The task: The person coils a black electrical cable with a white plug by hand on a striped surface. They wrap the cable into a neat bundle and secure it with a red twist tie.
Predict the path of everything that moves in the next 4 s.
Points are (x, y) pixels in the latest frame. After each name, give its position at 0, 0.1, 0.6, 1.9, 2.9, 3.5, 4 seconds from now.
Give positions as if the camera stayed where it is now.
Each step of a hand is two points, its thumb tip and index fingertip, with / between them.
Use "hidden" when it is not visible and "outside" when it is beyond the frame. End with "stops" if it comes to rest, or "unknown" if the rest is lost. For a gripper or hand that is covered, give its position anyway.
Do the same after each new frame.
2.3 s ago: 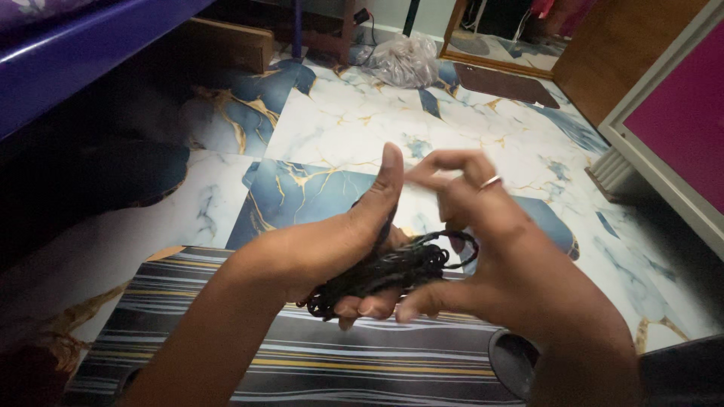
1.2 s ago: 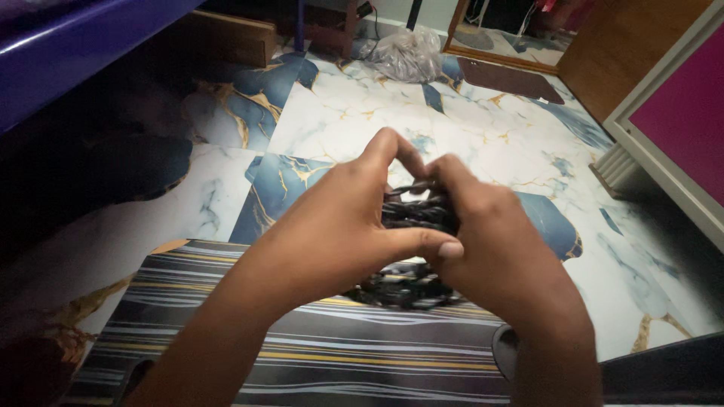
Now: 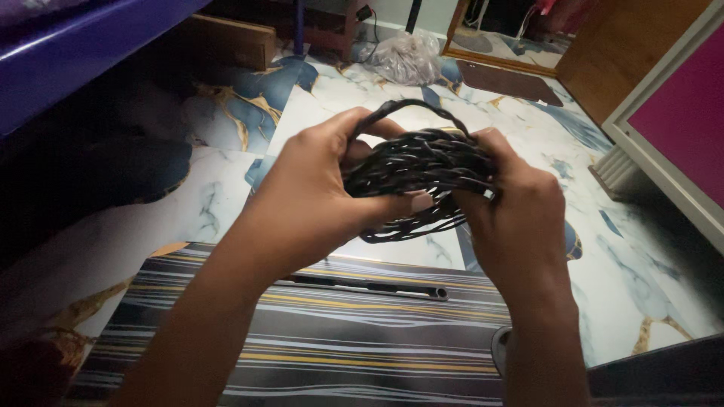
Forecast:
coiled black cable with white plug and red end: (419, 175) (429, 176) (448, 171) (438, 193) (436, 212) (425, 223) (423, 207)
left hand: (426, 205)/(400, 144) (434, 204)/(409, 145) (440, 202)/(422, 151) (441, 227)/(420, 140) (425, 214)/(407, 176) (456, 232)/(443, 171) (426, 217)/(415, 178)
right hand: (452, 172)/(462, 152) (462, 168)/(473, 141) (499, 151)/(506, 129) (477, 181)/(475, 137) (455, 187)/(458, 168) (438, 198)/(453, 157) (456, 184)/(449, 151)

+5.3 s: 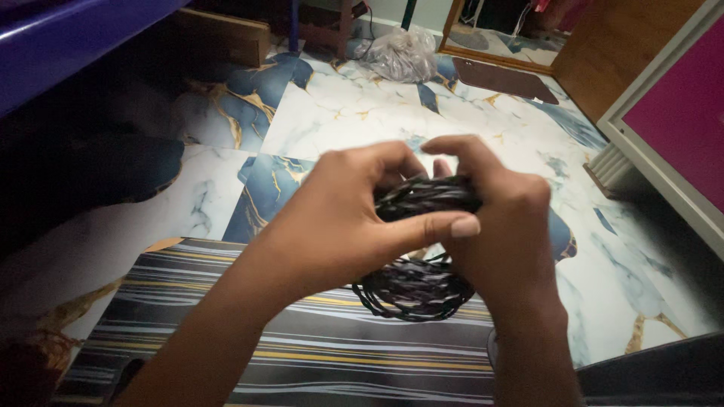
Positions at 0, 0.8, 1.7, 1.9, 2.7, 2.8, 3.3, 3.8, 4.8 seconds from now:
coiled black cable with white plug and red end: (419, 246) (439, 149) (447, 204) (438, 245) (459, 197) (462, 194) (474, 213) (483, 246) (586, 204)
left hand: (465, 230)/(429, 195) (449, 123)/(413, 131) (436, 229)/(409, 177) (446, 253)/(430, 176) (489, 186)/(449, 150) (492, 186)/(452, 150) (478, 186)/(464, 165) (515, 238)/(457, 160) (380, 253)/(390, 251)
right hand: (432, 188)/(438, 148) (457, 149)/(465, 131) (486, 162)/(497, 172) (446, 212)/(470, 199) (476, 177)/(493, 161) (484, 174)/(493, 152) (466, 193)/(498, 139) (489, 197)/(494, 167) (650, 150)/(654, 156)

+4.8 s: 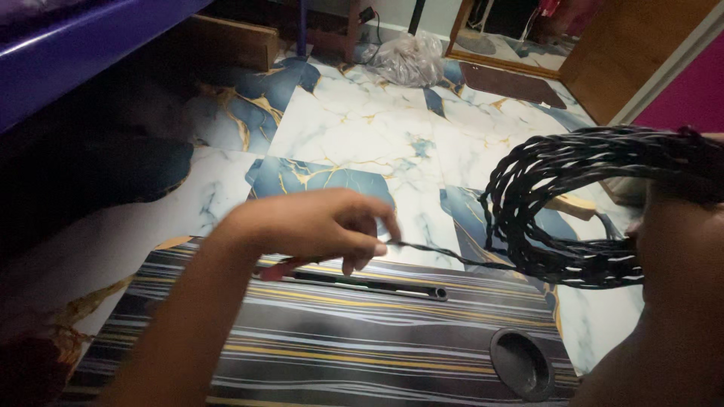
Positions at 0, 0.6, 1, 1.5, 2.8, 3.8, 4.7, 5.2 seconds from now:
coiled black cable with white plug and red end: (594, 206) (530, 205) (468, 236) (382, 333) (344, 382) (363, 350) (367, 309) (363, 335)
left hand: (384, 253)/(394, 251) (428, 157)/(451, 175) (474, 184)/(453, 188) (403, 294)/(374, 265) (352, 341)/(344, 286) (365, 261)/(350, 297) (347, 257)/(360, 282) (350, 254)/(358, 291)
right hand: (662, 151)/(666, 157) (580, 143)/(590, 149) (488, 186)/(503, 174) (398, 285)/(439, 238) (359, 314)/(361, 303) (369, 284)/(374, 271) (387, 282)/(412, 246) (364, 281)/(368, 268)

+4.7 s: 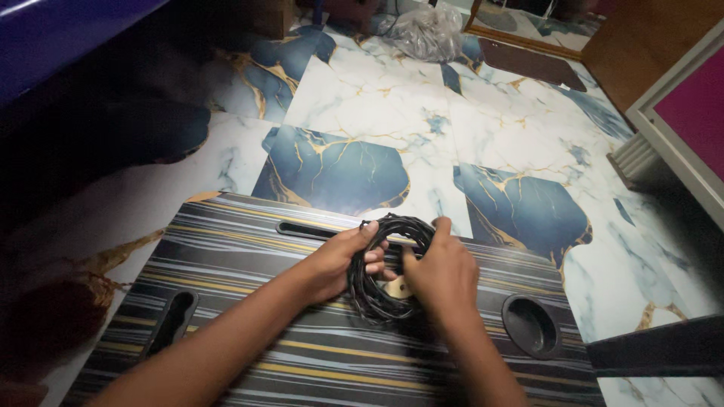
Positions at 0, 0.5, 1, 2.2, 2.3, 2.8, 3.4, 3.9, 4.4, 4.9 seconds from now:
coiled black cable with white plug and red end: (391, 269) (386, 293) (385, 295) (390, 278) (399, 264) (396, 257) (390, 259) (391, 260) (390, 284) (389, 293)
left hand: (376, 221)/(386, 244) (379, 218)/(383, 253) (392, 231)/(384, 258) (397, 248)/(389, 224) (394, 239)/(389, 221) (391, 255)/(396, 236) (354, 203)/(374, 248) (382, 222)/(378, 230) (377, 219)/(390, 229) (383, 223)/(390, 234)
right hand: (410, 247)/(436, 215) (388, 246)/(392, 234) (395, 242)/(397, 240) (410, 240)/(415, 240) (420, 235)/(422, 235) (421, 229)/(429, 236) (413, 241)/(422, 244) (422, 249)/(439, 220) (390, 245)/(397, 227) (391, 245)/(398, 237)

